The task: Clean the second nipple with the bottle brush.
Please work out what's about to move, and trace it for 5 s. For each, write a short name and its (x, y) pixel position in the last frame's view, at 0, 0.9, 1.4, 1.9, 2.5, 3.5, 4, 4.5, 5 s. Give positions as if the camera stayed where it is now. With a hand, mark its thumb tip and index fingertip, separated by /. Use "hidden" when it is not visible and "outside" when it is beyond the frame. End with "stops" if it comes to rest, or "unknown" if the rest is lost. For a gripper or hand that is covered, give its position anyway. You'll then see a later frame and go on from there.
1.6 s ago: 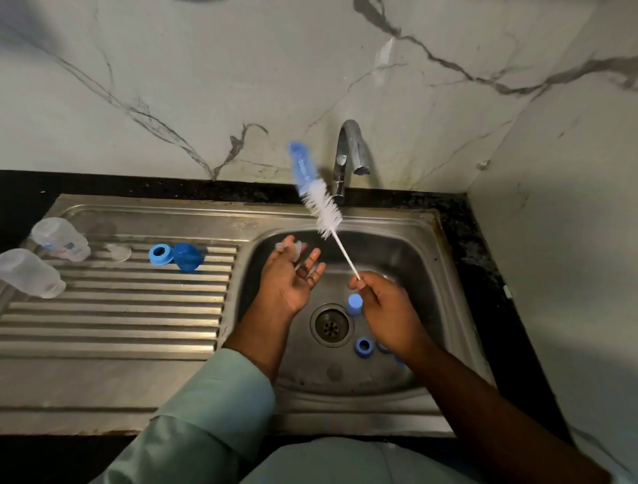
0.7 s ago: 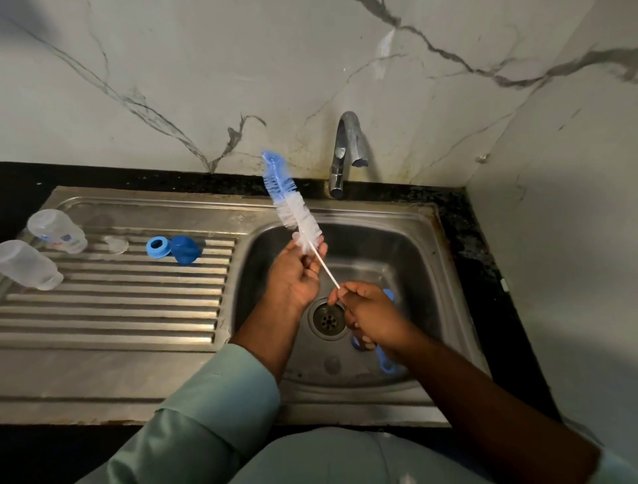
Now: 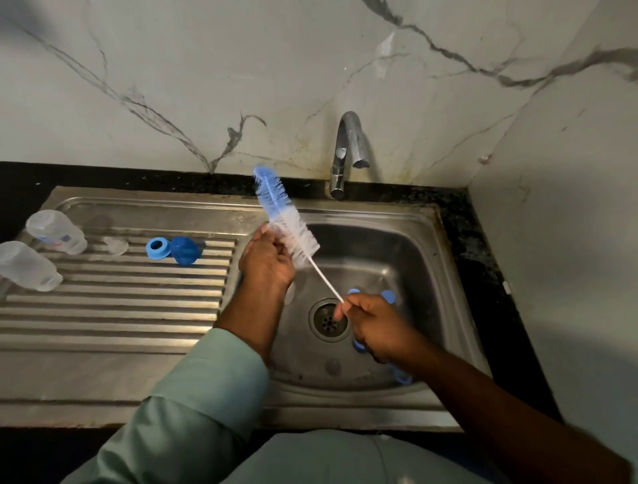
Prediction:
blue and white bottle brush: (310, 257) (305, 261) (315, 251) (307, 250) (311, 253) (293, 263) (319, 260) (305, 257) (316, 250)
clear bottle nipple: (279, 236) (276, 239) (293, 246) (303, 252) (303, 254) (294, 255) (267, 248) (279, 244) (292, 240)
left hand: (286, 234)/(285, 222) (287, 237)/(285, 231) (292, 239)/(290, 234) (298, 244)/(298, 236) (309, 254)/(305, 245) (285, 251)/(288, 248) (258, 235)/(268, 234) (280, 238)/(277, 236) (300, 239)/(292, 233)
right hand: (347, 299)/(336, 317) (342, 304)/(333, 318) (351, 291)/(341, 304) (343, 293)/(334, 304) (346, 298)/(342, 307) (340, 306)/(335, 316) (359, 301)/(352, 306) (343, 300)/(338, 302) (345, 296)/(342, 307)

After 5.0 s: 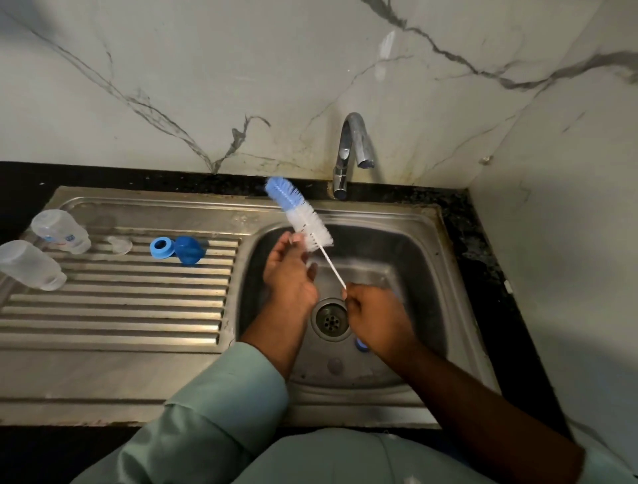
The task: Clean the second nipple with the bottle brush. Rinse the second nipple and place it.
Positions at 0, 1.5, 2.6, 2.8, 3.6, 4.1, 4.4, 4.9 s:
blue and white bottle brush: (322, 248) (329, 257) (472, 269) (482, 268) (456, 208) stops
clear bottle nipple: (297, 239) hidden (421, 271) (428, 267) (364, 249) (336, 232) (342, 235) (341, 235)
left hand: (304, 238)/(296, 232) (308, 253)/(306, 245) (438, 259)/(424, 253) (437, 262)/(430, 251) (363, 239)/(365, 239) (329, 220)/(336, 226) (337, 228)/(341, 233) (334, 224)/(347, 236)
right hand: (349, 295)/(347, 305) (370, 303)/(362, 281) (485, 318)/(482, 322) (496, 312)/(492, 317) (399, 247)/(395, 247) (331, 200)/(316, 189) stops

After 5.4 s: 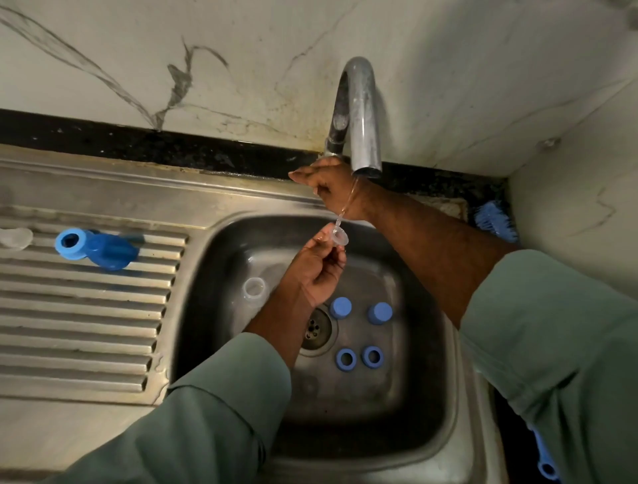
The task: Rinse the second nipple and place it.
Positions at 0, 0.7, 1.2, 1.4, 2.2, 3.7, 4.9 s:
clear bottle nipple: (338, 237) (339, 241) (333, 238) (337, 241) (330, 238) (331, 241) (329, 247)
left hand: (333, 239)/(337, 231) (338, 225)/(345, 235) (333, 236)/(332, 239) (342, 246)/(339, 241) (344, 240)/(330, 237) (338, 236)/(324, 239) (322, 232)/(337, 243)

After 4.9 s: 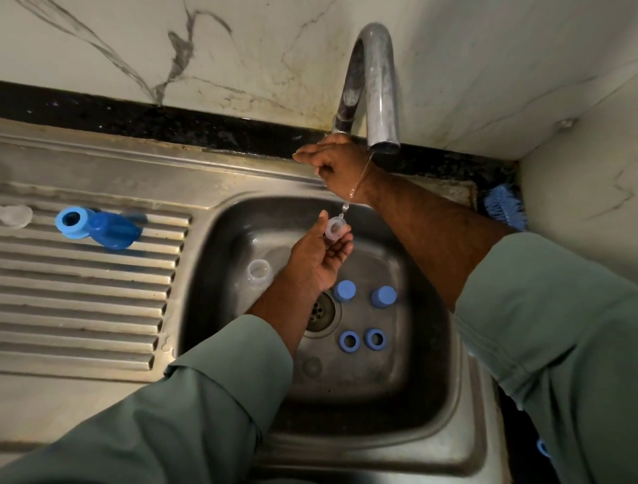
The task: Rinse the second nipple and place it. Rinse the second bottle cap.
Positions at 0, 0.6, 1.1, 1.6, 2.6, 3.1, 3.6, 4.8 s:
clear bottle nipple: (336, 229) (336, 229) (342, 235) (344, 221) (207, 326) outside outside hidden
chrome tap handle: (339, 135) (339, 133) (339, 133) (339, 150) stops
left hand: (329, 213)/(344, 225) (337, 229)/(346, 227) (346, 226)/(339, 216) (339, 222)/(344, 221) (209, 325)/(208, 298) outside outside (359, 362)/(355, 339)
right hand: (324, 166)/(302, 156) (324, 166)/(302, 157) (323, 167)/(303, 162) (341, 139)/(334, 127) (250, 319)/(242, 308) (23, 329)/(26, 318) (2, 292)/(13, 278) (386, 330)/(380, 317)

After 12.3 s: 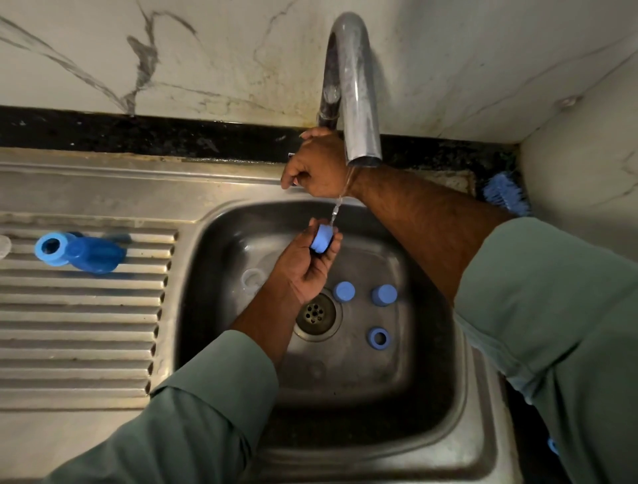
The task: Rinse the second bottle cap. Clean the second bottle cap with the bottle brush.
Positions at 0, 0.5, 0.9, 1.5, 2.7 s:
blue and white bottle brush: (506, 195) (506, 195) (506, 195) (506, 195) (344, 343)
blue bottle ring cap: (322, 239) (323, 234) (326, 237) hidden (203, 276)
left hand: (317, 223)/(330, 225) (321, 222)/(340, 228) (324, 210)/(341, 232) (334, 291)/(332, 271) (197, 249)/(215, 262)

